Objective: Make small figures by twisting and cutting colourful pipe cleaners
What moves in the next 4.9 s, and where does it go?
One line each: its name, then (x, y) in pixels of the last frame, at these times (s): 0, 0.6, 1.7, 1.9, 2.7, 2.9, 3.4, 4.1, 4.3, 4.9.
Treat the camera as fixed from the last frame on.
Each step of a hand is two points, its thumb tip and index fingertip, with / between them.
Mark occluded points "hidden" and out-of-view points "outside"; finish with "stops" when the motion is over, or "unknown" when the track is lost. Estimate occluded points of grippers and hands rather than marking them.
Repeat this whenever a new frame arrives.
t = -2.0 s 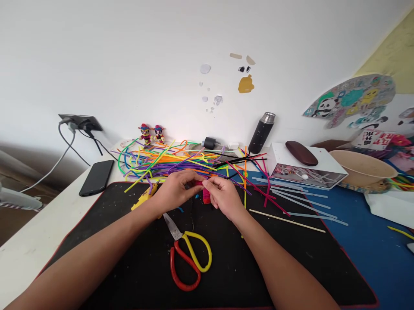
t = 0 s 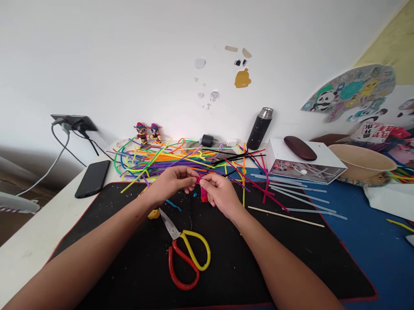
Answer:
left hand: (201, 180)/(199, 179) (195, 171)/(194, 175) (199, 180)/(198, 181) (201, 178)/(197, 179) (203, 179)/(204, 181) (202, 178)/(199, 180) (203, 179)/(199, 183) stops

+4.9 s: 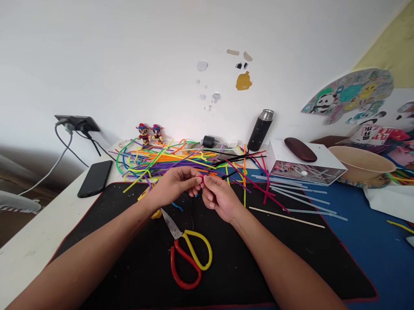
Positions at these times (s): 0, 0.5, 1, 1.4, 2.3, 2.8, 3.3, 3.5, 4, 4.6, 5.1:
left hand: (206, 181)/(201, 184) (207, 180)/(202, 183) (207, 180)/(202, 184) (206, 178)/(202, 180) (206, 182)/(204, 175) (204, 183)/(204, 176) (204, 182)/(204, 180) (206, 184)/(205, 176) (206, 182)/(200, 180) (201, 173)/(201, 170) (205, 178)/(203, 176)

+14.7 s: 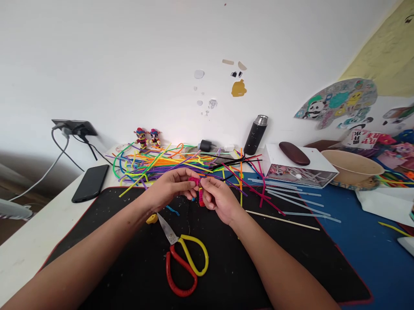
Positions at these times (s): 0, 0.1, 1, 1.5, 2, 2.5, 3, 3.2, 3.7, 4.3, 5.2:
left hand: (199, 184)/(198, 180) (199, 184)/(198, 179) (200, 183)/(198, 185) (199, 187)/(196, 187) (201, 187)/(196, 188) (203, 186)/(198, 186) (198, 179)/(196, 180) (199, 180)/(196, 182) (199, 181)/(196, 183) stops

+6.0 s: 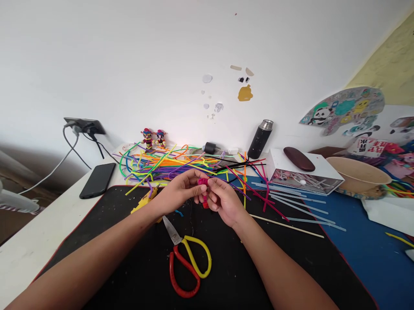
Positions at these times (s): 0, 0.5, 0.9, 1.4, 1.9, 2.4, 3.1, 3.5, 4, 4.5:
small coiled magenta pipe cleaner piece: (202, 182) (205, 182) (205, 179) (205, 183) (206, 208) (203, 215) stops
left hand: (211, 185)/(208, 182) (208, 180)/(209, 188) (205, 177)/(206, 182) (205, 182)/(201, 184) (202, 209)/(199, 209) (200, 214)/(199, 215) (195, 187)/(199, 188) (199, 187)/(198, 188) (197, 176)/(192, 182) (205, 178)/(196, 185)

